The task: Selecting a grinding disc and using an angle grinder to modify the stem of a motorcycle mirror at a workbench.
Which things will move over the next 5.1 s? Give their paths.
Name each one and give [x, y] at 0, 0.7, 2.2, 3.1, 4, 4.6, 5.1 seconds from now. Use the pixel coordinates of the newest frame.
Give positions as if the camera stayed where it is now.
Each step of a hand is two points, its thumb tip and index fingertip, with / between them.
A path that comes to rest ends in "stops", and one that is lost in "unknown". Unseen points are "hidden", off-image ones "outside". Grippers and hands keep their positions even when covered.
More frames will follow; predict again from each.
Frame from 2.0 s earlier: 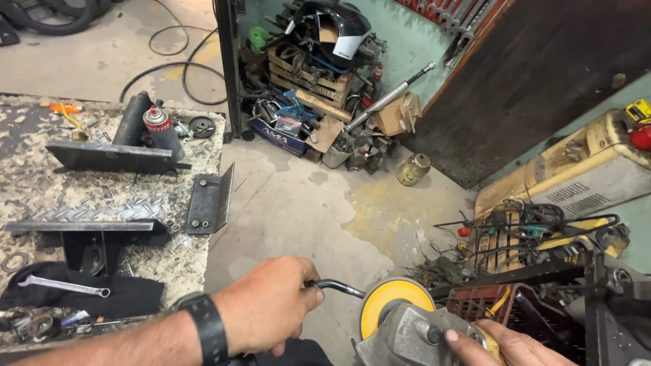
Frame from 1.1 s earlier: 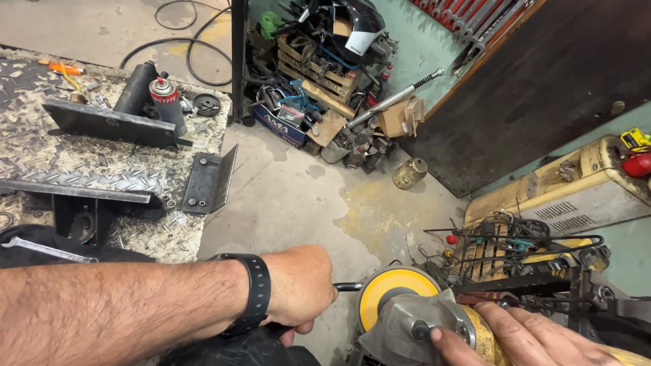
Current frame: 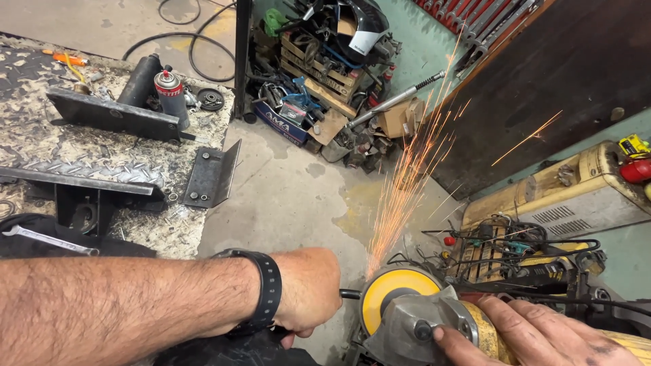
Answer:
yellow angle grinder: [437, 325] [439, 328] [444, 324] [444, 317] [445, 318] [456, 308] [454, 323]
black motorcycle mirror with bent stem: [346, 294] [346, 295] [351, 285] [353, 281] [353, 278] [347, 265] [351, 269]
left hand: [313, 316]/[310, 332] [298, 308]/[290, 340] [309, 304]/[307, 315] [305, 301]/[319, 303] [307, 300]/[321, 299] [335, 280]/[318, 278] [337, 290]/[330, 272]
right hand: [481, 349]/[442, 321] [481, 346]/[441, 319] [478, 360]/[454, 315] outside/[458, 306] outside/[462, 303] [506, 359]/[494, 291] [499, 358]/[488, 321]

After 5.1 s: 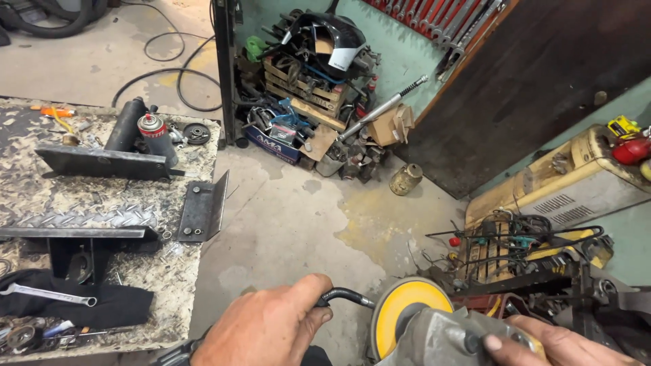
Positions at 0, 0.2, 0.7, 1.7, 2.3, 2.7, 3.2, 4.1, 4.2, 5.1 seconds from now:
yellow angle grinder: [453, 333] [446, 331] [440, 331] [442, 325] [443, 324] [445, 326] [447, 327] [457, 330] stops
black motorcycle mirror with bent stem: [338, 293] [338, 291] [339, 291] [338, 290] [338, 291] [338, 292] [338, 295] [339, 309] [339, 309] [338, 321]
left hand: [325, 316]/[317, 298] [325, 315]/[308, 307] [328, 313]/[308, 307] [327, 312]/[311, 303] [323, 314]/[308, 306] [328, 320]/[317, 298] [324, 321]/[318, 297] [325, 327]/[321, 304] [324, 329]/[323, 305] [316, 330]/[328, 308]
right hand: [501, 365]/[486, 328] [472, 335]/[490, 317] [464, 329]/[460, 314] outside/[471, 315] [489, 353]/[472, 309] [493, 358]/[472, 311] [503, 351]/[480, 315] outside/[491, 311] outside/[491, 312] outside/[492, 314]

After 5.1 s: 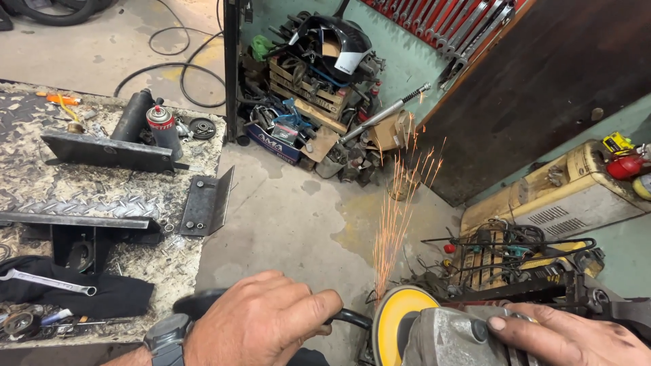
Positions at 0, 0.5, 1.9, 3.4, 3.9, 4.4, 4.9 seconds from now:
black motorcycle mirror with bent stem: [344, 315] [265, 264] [248, 267] [336, 301] [337, 303] [338, 298] [337, 296]
left hand: [322, 323]/[335, 302] [315, 321]/[329, 297] [327, 359]/[334, 304] [325, 323]/[329, 297] [325, 323]/[331, 298] [327, 320]/[337, 292] [327, 318]/[336, 290]
right hand: outside/[490, 316] outside/[502, 334] [496, 357]/[482, 327] outside/[482, 326] outside/[484, 320] outside/[485, 316] [508, 364]/[487, 315]

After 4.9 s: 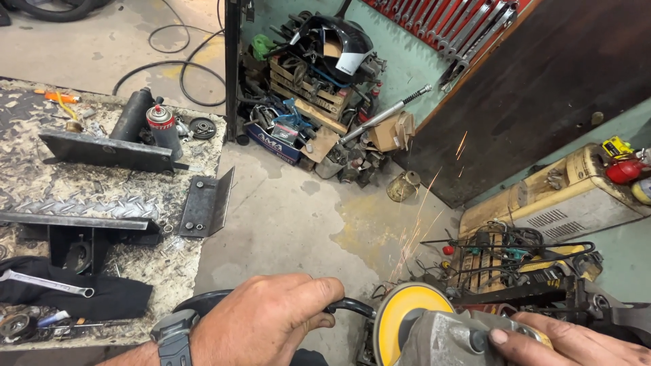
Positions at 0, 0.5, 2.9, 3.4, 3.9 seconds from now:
yellow angle grinder: [456, 336] [456, 334] outside outside outside
right hand: outside/[491, 322] outside/[490, 320] outside outside outside

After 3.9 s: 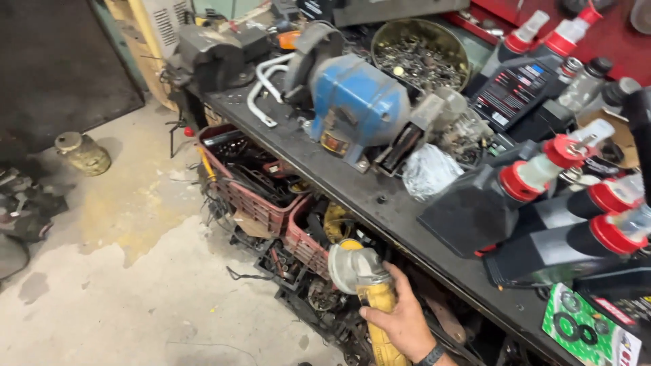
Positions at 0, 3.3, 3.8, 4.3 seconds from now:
yellow angle grinder: [371, 295] [360, 258] [362, 250] [362, 250]
right hand: [362, 311]/[383, 265] [346, 246]/[350, 235] [367, 261]/[355, 251] [347, 244]/[341, 230]

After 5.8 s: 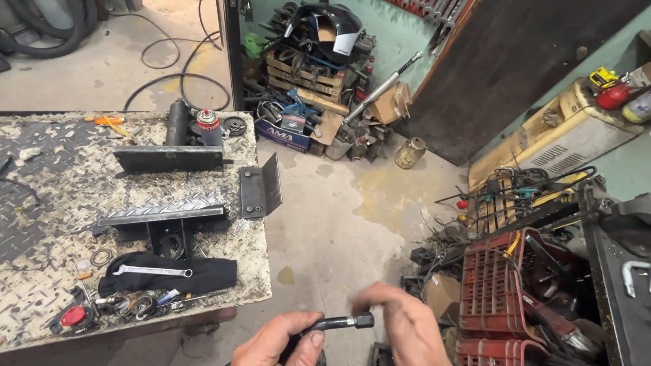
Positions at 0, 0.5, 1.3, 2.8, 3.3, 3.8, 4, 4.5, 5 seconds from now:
black motorcycle mirror with bent stem: [317, 325] [333, 318] [335, 314] [337, 309] [331, 297] [335, 299] [336, 301] [370, 332] [442, 351]
small black mirror stem nut: [364, 320] [375, 314] [375, 311] [375, 308] [364, 297] [364, 302] [365, 307] [395, 354] outside
left hand: [317, 333]/[319, 319] [330, 325]/[332, 314] [333, 321]/[334, 311] [337, 319]/[336, 304] [328, 305]/[326, 291] [330, 310]/[330, 292] [334, 309]/[334, 295] [363, 336]/[365, 326] [437, 354]/[438, 346]
right hand: [393, 300]/[354, 308] [384, 321]/[373, 303] [385, 308]/[371, 306] [377, 304]/[371, 305] [401, 277]/[361, 291] [370, 284]/[363, 325] [372, 295]/[369, 321] [396, 357]/[411, 334] outside

